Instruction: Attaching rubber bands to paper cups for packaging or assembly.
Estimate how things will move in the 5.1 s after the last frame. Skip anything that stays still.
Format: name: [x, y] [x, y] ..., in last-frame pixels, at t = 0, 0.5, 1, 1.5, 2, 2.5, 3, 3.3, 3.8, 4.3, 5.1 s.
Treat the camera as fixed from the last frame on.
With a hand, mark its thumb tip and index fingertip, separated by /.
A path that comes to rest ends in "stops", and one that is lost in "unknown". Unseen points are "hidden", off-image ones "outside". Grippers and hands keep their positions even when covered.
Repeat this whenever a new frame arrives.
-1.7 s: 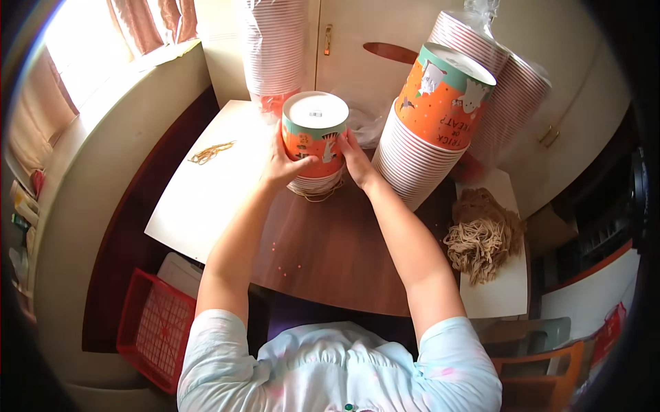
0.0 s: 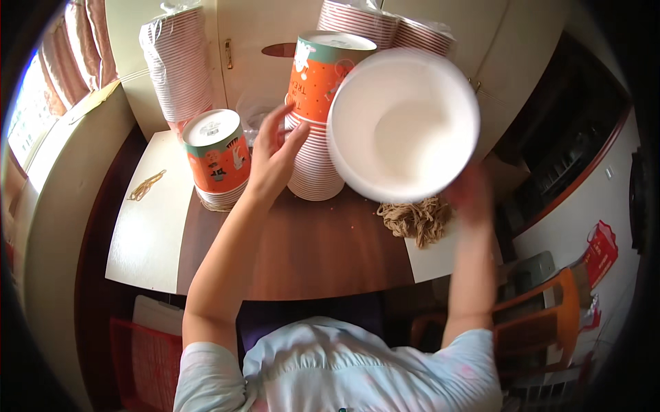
orange Halloween paper bucket: [403, 126] [315, 238] [305, 247] [308, 249] [308, 249] [308, 249] [308, 249] [320, 251] [326, 253] [327, 253] [337, 229]
piece of tan twine: hidden hidden hidden [441, 140] [358, 176] [317, 230] [307, 211] [304, 219] [298, 231] [296, 231] [299, 238]
left hand: [305, 123]/[297, 106] [265, 221]/[273, 202] [260, 236]/[262, 220] [290, 184]/[295, 175] [314, 215]/[336, 234] [317, 229]/[313, 249] [267, 215]/[265, 200] [280, 242]/[281, 218] [274, 234]/[282, 231] [277, 235]/[284, 230] [290, 244]/[290, 244]
right hand: [461, 144]/[444, 133] [366, 239]/[362, 236] [412, 187]/[413, 184] [452, 61]/[447, 63] [361, 174]/[360, 174] [314, 247]/[296, 205] [310, 209]/[312, 211] [306, 218]/[311, 221] [303, 230]/[306, 234] [302, 228]/[305, 232] [303, 237]/[303, 235]

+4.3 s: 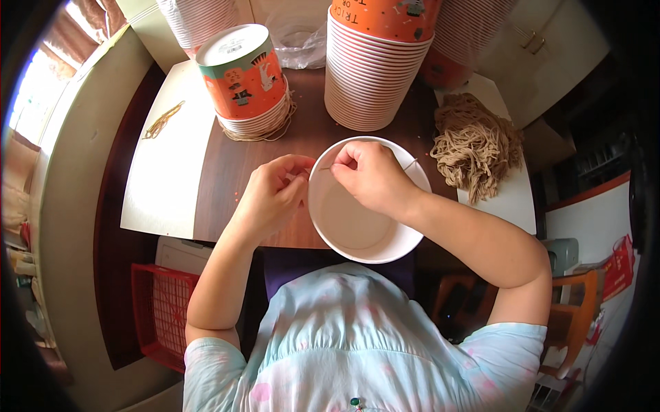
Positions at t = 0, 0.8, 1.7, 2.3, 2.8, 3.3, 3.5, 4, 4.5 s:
orange Halloween paper bucket: [368, 202] [381, 170] [381, 161] stops
piece of tan twine: [329, 169] [332, 178] [355, 204] [347, 221] [348, 222] [356, 226] [360, 222] [352, 221] [343, 213]
left hand: [306, 174]/[314, 168] [320, 186]/[320, 185] [325, 211]/[336, 211] [331, 229]/[325, 177] [305, 201]/[322, 178] [334, 235]/[334, 182] [355, 248]/[345, 184] [354, 233]/[346, 192] [329, 221]/[329, 200]
right hand: [336, 166]/[340, 172] [337, 177]/[337, 174] [363, 214]/[370, 215] [352, 250]/[351, 228] [338, 243]/[350, 231] [356, 239]/[358, 235] [362, 236]/[364, 234] [375, 226]/[376, 220] [357, 220]/[358, 212]

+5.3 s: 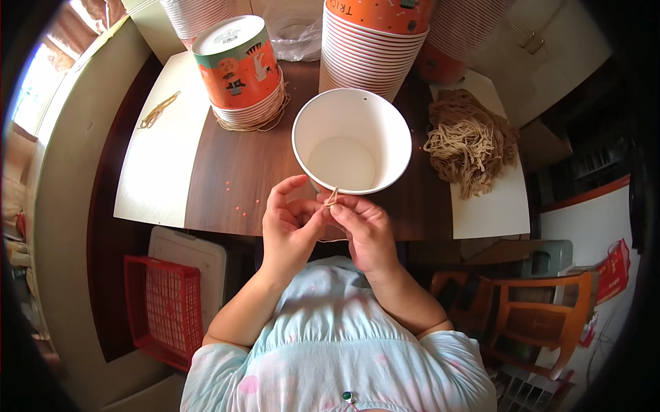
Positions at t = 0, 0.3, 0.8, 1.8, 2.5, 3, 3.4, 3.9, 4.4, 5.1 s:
left hand: [325, 209]/[305, 179] [324, 210]/[312, 189] [331, 219]/[328, 204] [323, 214]/[324, 207] [322, 207]/[323, 201] [323, 205]/[324, 200] [325, 207]/[327, 196] [333, 211]/[332, 203] [331, 209]/[332, 207] [327, 209]/[329, 211]
right hand: [337, 206]/[326, 200] [343, 202]/[334, 199] [344, 205]/[336, 202] [349, 201]/[337, 194] [350, 212]/[351, 198] [359, 205]/[357, 196] [349, 207]/[349, 198] [352, 208]/[351, 201] unknown

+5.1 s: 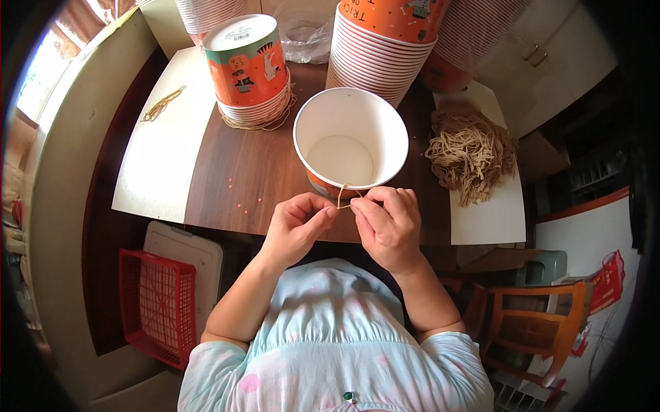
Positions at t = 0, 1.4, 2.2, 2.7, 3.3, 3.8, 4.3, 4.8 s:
orange Halloween paper bucket: [350, 142] [350, 145] [340, 146] [356, 156] [356, 156] [356, 156] [356, 156] [366, 175]
piece of tan twine: [342, 202] [349, 213] [354, 242] [326, 188] [354, 120] [342, 177] [375, 181] [381, 199]
left hand: [331, 210]/[333, 213] [326, 234]/[326, 233] [340, 300]/[339, 301] [207, 194]/[208, 201] [316, 133]/[314, 153] [343, 139]/[330, 164] [306, 125]/[303, 103] [299, 158]/[307, 154]
right hand: [359, 207]/[357, 203] [350, 223]/[349, 219] [360, 197]/[361, 191] [413, 191]/[413, 186] [393, 115]/[385, 125] [331, 153]/[315, 102] [346, 126]/[348, 129] [334, 156]/[339, 163]

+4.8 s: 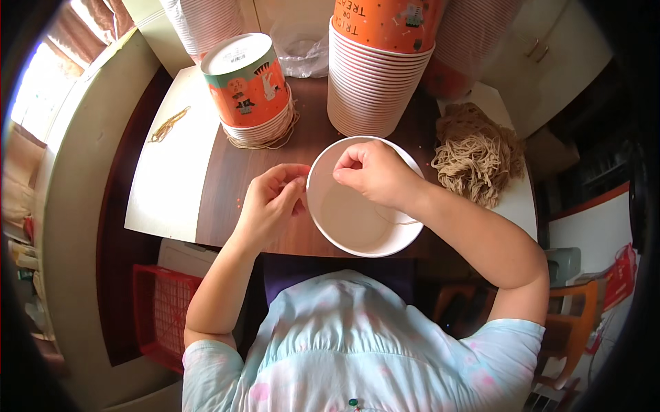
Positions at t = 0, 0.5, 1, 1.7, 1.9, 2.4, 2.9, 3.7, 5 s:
orange Halloween paper bucket: [365, 198] [364, 199] [372, 199] [367, 187] [370, 181] [368, 198] [368, 198] [345, 175] [317, 173]
piece of tan twine: [386, 215] [381, 215] [320, 183] [361, 237] [392, 157] [358, 201] [343, 217] [332, 212] [318, 177]
left hand: [302, 179]/[311, 173] [304, 179]/[311, 173] [310, 189]/[315, 179] [334, 224]/[341, 233] [337, 231]/[347, 230] [320, 230]/[328, 229] [330, 235]/[330, 230] [322, 237]/[321, 234] [319, 237]/[316, 232]
right hand: [336, 175]/[342, 181] [332, 172]/[338, 177] [329, 181]/[331, 186] [382, 254]/[386, 234] [353, 248]/[356, 237] [378, 222]/[382, 223] [353, 236]/[357, 228] [345, 236]/[348, 229] [343, 224]/[339, 213]

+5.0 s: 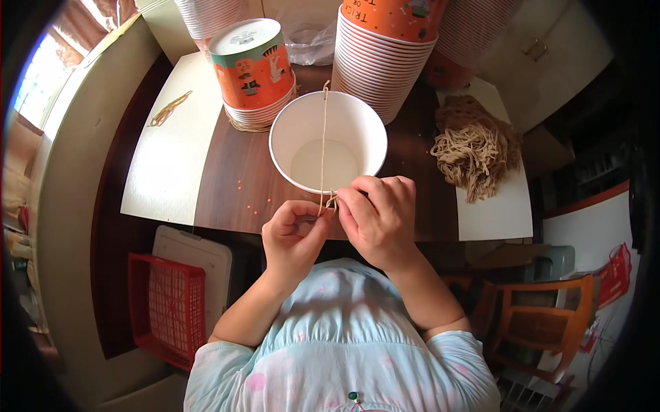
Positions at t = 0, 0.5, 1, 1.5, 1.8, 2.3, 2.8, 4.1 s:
orange Halloween paper bucket: [328, 143] [321, 144] [321, 144] [321, 144] [321, 144] [321, 144] [321, 144] [321, 156]
piece of tan twine: [324, 154] [327, 154] [320, 155] [321, 154] [322, 154] [316, 154] [310, 154] [286, 165]
left hand: [323, 215]/[320, 210] [328, 216]/[323, 211] [321, 216]/[318, 209] [327, 219]/[327, 208] [320, 218]/[320, 209] [305, 214]/[307, 208] [310, 213]/[312, 205] [270, 206]/[273, 219]
right hand: [347, 202]/[345, 190] [342, 210]/[346, 202] [337, 205]/[325, 201] [343, 203]/[329, 201] [341, 204]/[325, 201] [343, 200]/[328, 198] [339, 214]/[344, 201] [332, 215]/[331, 209]

